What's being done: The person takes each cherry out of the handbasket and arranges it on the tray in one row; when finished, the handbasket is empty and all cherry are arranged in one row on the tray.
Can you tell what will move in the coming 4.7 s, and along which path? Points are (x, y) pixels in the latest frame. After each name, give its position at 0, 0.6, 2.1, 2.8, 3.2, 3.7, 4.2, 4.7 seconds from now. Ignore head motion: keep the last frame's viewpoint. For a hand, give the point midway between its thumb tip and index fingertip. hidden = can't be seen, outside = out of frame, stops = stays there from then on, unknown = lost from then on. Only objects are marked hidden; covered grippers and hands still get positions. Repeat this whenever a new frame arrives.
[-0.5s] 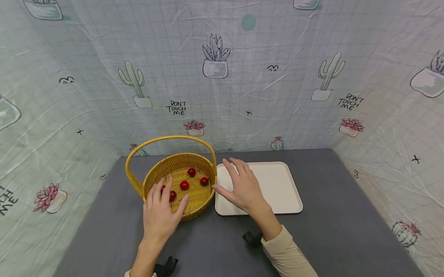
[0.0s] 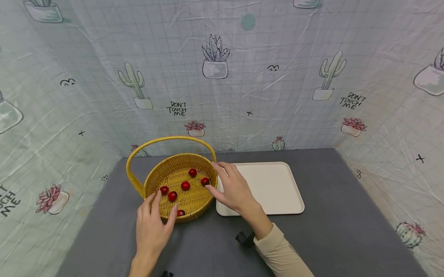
red cherry: (180, 213) (180, 213) hidden (178, 209) (176, 203) (178, 192) (200, 182) (225, 177)
left hand: (166, 200) (157, 207) (152, 207) stops
right hand: (208, 176) (193, 180) (172, 209) (175, 213) (172, 206) (174, 195) (197, 185) (222, 180)

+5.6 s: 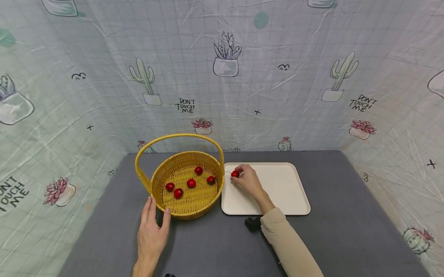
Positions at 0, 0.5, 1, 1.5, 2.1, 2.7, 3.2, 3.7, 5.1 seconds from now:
red cherry: (178, 193) (178, 193) (178, 193) (178, 193) (178, 193) (178, 193) (178, 193) (179, 194) (182, 181)
right hand: (232, 176) (230, 177) (230, 175) (229, 165) (209, 169) (182, 183) (175, 189) (173, 195) (179, 184)

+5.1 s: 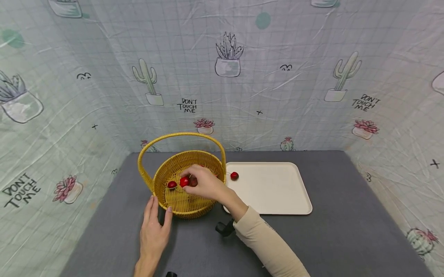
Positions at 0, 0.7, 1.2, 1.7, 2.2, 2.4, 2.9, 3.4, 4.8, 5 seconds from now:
red cherry: (185, 182) (221, 174) (241, 172) (245, 173) stops
right hand: (181, 184) (219, 177) (237, 173) (243, 173) (243, 176) (243, 176) (243, 172) (238, 165) (201, 174) (202, 174)

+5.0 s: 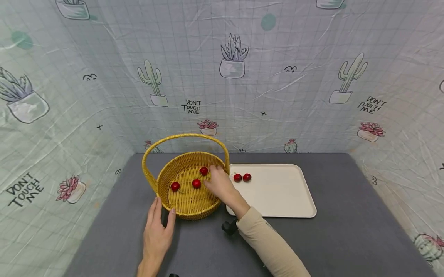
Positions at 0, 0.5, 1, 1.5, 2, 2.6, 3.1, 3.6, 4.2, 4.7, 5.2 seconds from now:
red cherry: hidden hidden hidden hidden (197, 185) (196, 187) (196, 186) (197, 180) (199, 176) (219, 176) (242, 172)
right hand: (205, 175) (208, 176) (207, 180) (197, 179) (193, 187) (191, 189) (193, 191) (193, 182) (194, 177) (214, 178) (238, 174)

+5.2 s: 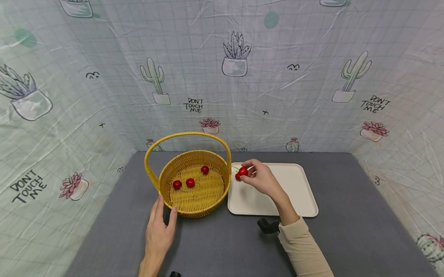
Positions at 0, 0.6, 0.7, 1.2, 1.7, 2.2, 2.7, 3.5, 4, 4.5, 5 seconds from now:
red cherry: (243, 171) (260, 172) (261, 173) (259, 176) stops
right hand: (240, 173) (257, 173) (258, 174) (257, 176) (257, 175) (255, 168) (244, 165) (215, 172) (203, 170) stops

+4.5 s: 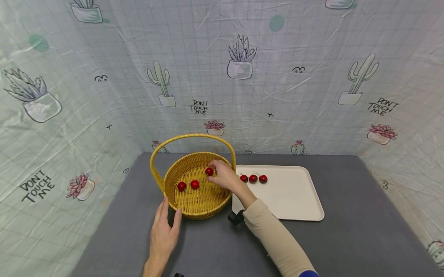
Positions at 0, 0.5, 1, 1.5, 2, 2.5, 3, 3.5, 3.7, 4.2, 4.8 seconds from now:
red cherry: (210, 172) (210, 172) (208, 173) (207, 175) (203, 177) (201, 173) (208, 175) (230, 177) (241, 176) (268, 170) (274, 172)
right hand: (206, 172) (205, 171) (205, 173) (203, 176) (199, 179) (197, 175) (204, 177) (227, 179) (239, 178) (265, 172) (273, 173)

